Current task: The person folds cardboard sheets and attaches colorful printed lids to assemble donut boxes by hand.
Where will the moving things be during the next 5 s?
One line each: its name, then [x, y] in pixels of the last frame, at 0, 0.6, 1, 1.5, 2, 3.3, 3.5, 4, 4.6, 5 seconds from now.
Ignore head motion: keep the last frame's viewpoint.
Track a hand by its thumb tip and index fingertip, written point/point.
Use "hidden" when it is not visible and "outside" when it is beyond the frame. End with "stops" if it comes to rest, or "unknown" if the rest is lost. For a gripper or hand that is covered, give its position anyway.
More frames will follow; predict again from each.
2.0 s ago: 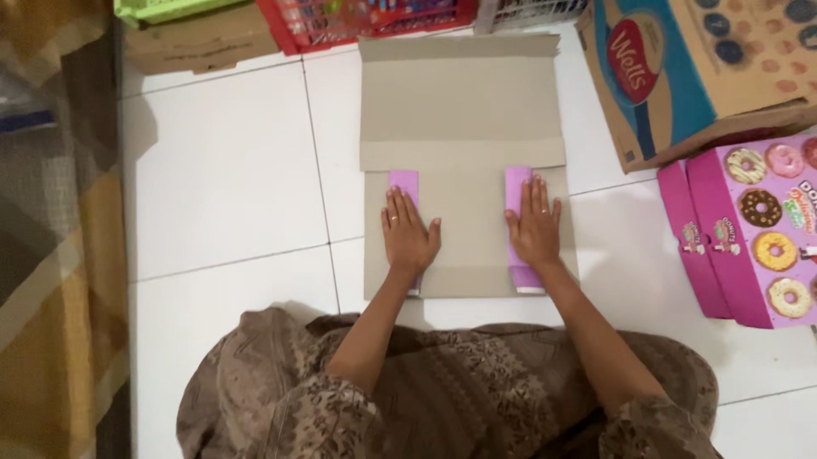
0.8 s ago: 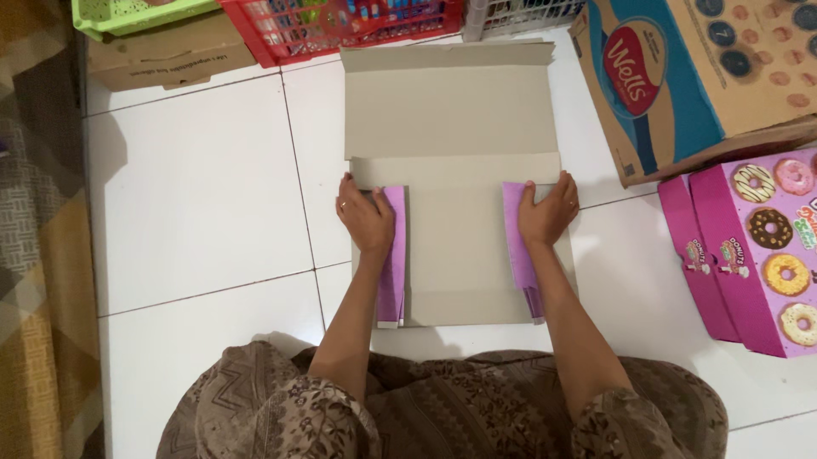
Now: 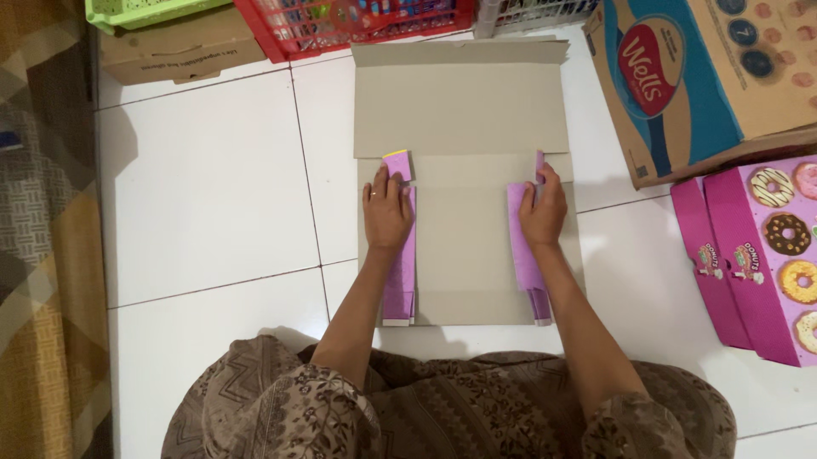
pink cardboard donut box: [462, 184] [461, 184] [462, 184] [461, 188] [461, 187] [471, 194] [470, 193] [474, 193] stops
left hand: [405, 189]/[399, 176] [409, 190]/[399, 177] [411, 190]/[395, 169] [418, 186]/[391, 162] [419, 240]/[392, 207] [402, 268]/[376, 247] [401, 268]/[377, 248] [400, 273]/[389, 274] [408, 263]/[401, 266] [412, 270]/[405, 274]
right hand: [529, 185]/[543, 167] [511, 189]/[521, 168] [498, 191]/[524, 161] [490, 219]/[521, 181] [490, 239]/[520, 200] [395, 322]/[407, 310] [398, 320]/[411, 311] [418, 303]/[422, 306] [432, 265]/[430, 263] [425, 263]/[428, 262]

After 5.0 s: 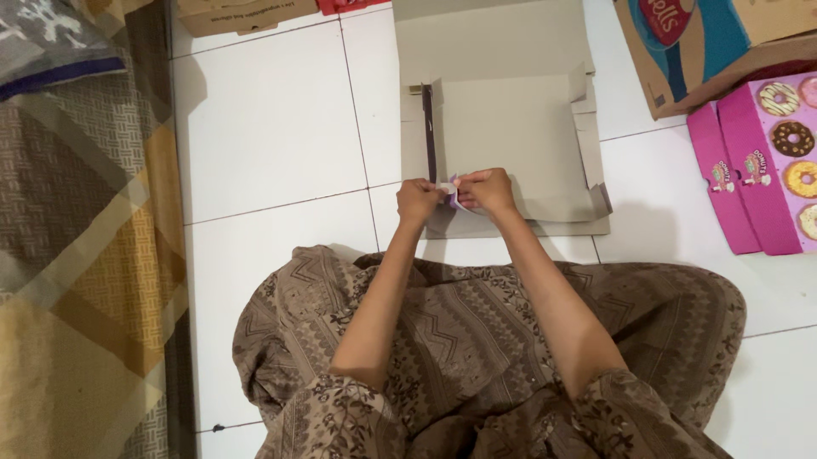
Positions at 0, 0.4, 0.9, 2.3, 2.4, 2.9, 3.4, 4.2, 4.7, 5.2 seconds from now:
pink cardboard donut box: [503, 108] [501, 106] [503, 106] [477, 127] [479, 132] [488, 141] [490, 140] [487, 133] [492, 123] [494, 117]
unfolded cardboard box sheet: hidden hidden hidden hidden hidden [388, 209] [441, 231] stops
left hand: [445, 190]/[438, 195] [443, 194]/[434, 196] [446, 196]/[436, 195] [392, 201]/[389, 198] [395, 199]/[392, 196] [393, 207]/[387, 192] [522, 278]/[522, 252] [539, 251]/[532, 251] [538, 202]/[532, 205] [539, 175]/[527, 188]
right hand: [456, 181]/[458, 183] [453, 186]/[455, 187] [450, 187]/[452, 186] [531, 176]/[556, 169] [533, 191]/[552, 188] [551, 225]/[553, 231] [553, 228]/[552, 231] [554, 223]/[555, 222] [558, 207]/[578, 216] [554, 196]/[556, 210]

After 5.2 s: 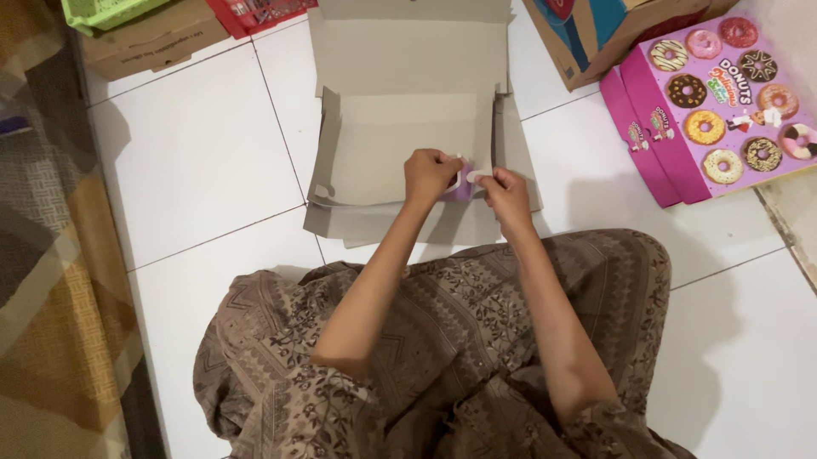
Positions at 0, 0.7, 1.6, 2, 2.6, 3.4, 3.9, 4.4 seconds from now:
pink cardboard donut box: [408, 112] [407, 112] [398, 113] [402, 120] [415, 131] [415, 121] [419, 126] [415, 144]
left hand: [462, 160]/[453, 174] [461, 173]/[454, 175] [467, 194]/[458, 202] [474, 210]/[464, 200] [513, 121]/[492, 109] [478, 132]/[480, 113] [481, 148]/[483, 129] [481, 176]/[484, 158]
right hand: [479, 178]/[483, 190] [476, 185]/[476, 198] [471, 208]/[471, 209] [481, 208]/[477, 214] [491, 164]/[495, 162] [489, 128]/[488, 137] [489, 140]/[492, 157] [490, 163]/[491, 163]

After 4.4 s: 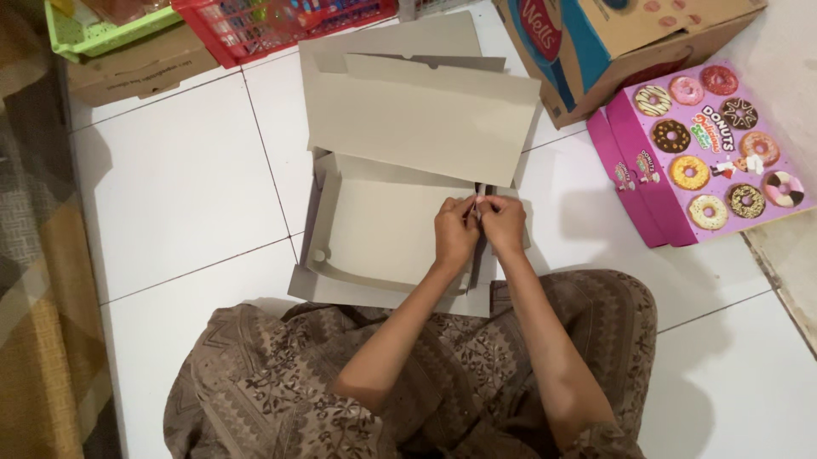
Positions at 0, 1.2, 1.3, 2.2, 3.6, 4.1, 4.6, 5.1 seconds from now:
pink cardboard donut box: [406, 179] [412, 172] [422, 159] [441, 187] [473, 195] [484, 193] [480, 185] [456, 194]
left hand: [471, 212]/[475, 195] [431, 212]/[423, 201] [376, 205]/[365, 200] [390, 225]/[381, 204] [395, 219]/[402, 218] [373, 207]/[384, 211] [389, 193]/[390, 206] [378, 214]/[375, 215]
right hand: [481, 199]/[482, 199] [483, 197]/[481, 180] [500, 181]/[493, 161] [379, 186]/[372, 185] [408, 230]/[408, 220] [416, 234]/[419, 230] [408, 220]/[413, 223] [403, 240]/[396, 235]

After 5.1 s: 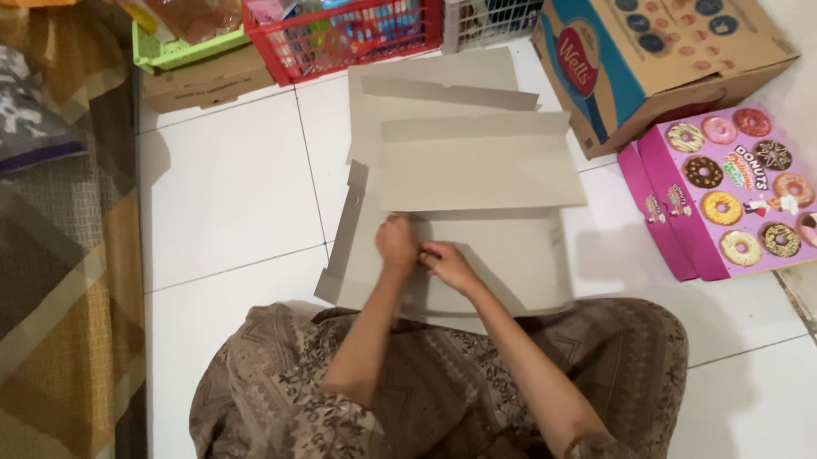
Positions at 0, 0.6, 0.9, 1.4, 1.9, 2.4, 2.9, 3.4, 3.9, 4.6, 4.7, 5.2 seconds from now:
pink cardboard donut box: [483, 214] [484, 213] [502, 202] [518, 213] [499, 240] [512, 246] [514, 242] [504, 244] [484, 241] [473, 251] [475, 250] [463, 239]
left hand: [406, 229]/[403, 230] [487, 157]/[473, 126] [562, 84]/[564, 61] [564, 91]/[539, 86] [558, 120]/[554, 119] [567, 165]/[557, 147] [565, 157]/[565, 140] [562, 133]/[552, 132] [517, 98]/[505, 99] [520, 149]/[512, 147] [519, 150]/[510, 148] [541, 166]/[544, 139]
right hand: [428, 256]/[422, 252] [560, 177]/[554, 164] [581, 179]/[578, 138] [588, 117]/[612, 111] [555, 158]/[577, 140] [552, 176]/[558, 155] [561, 165]/[562, 162] [557, 177]/[562, 149] [527, 192]/[534, 153] [513, 170]/[522, 173] [525, 169]/[521, 179] [540, 223]/[541, 226]

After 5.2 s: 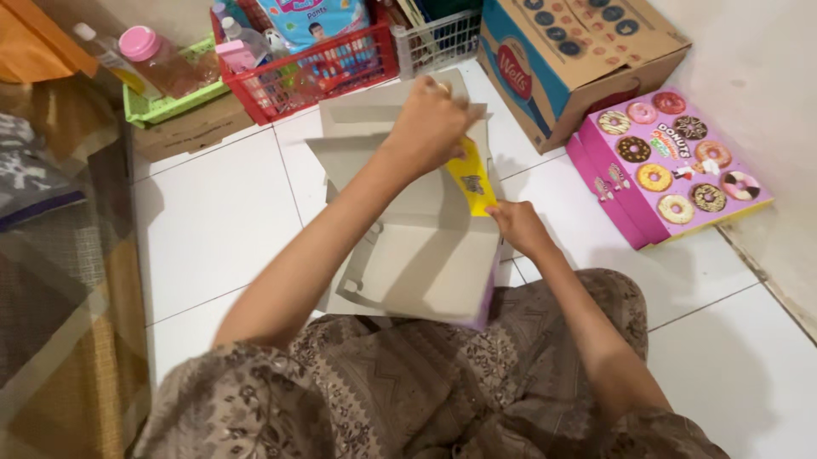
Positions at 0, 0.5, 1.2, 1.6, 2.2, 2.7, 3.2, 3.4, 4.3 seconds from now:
pink cardboard donut box: [419, 227] [423, 225] [430, 235] [418, 237] [417, 237] [401, 238] [405, 226] [443, 207] [435, 220]
left hand: [466, 151]/[463, 128] [442, 167]/[438, 161] [423, 197]/[423, 189] [454, 198]/[450, 190] [465, 208]/[463, 197] [460, 214]/[457, 192] [405, 217]/[372, 206] [359, 223]/[305, 219] [381, 205]/[380, 185]
right hand: [488, 209]/[490, 212] [477, 207]/[494, 165] [495, 170]/[497, 172] [480, 187]/[485, 183] [474, 200]/[475, 189] [463, 212]/[468, 194] [497, 151]/[496, 129] [522, 121]/[526, 110] [417, 188]/[416, 165]

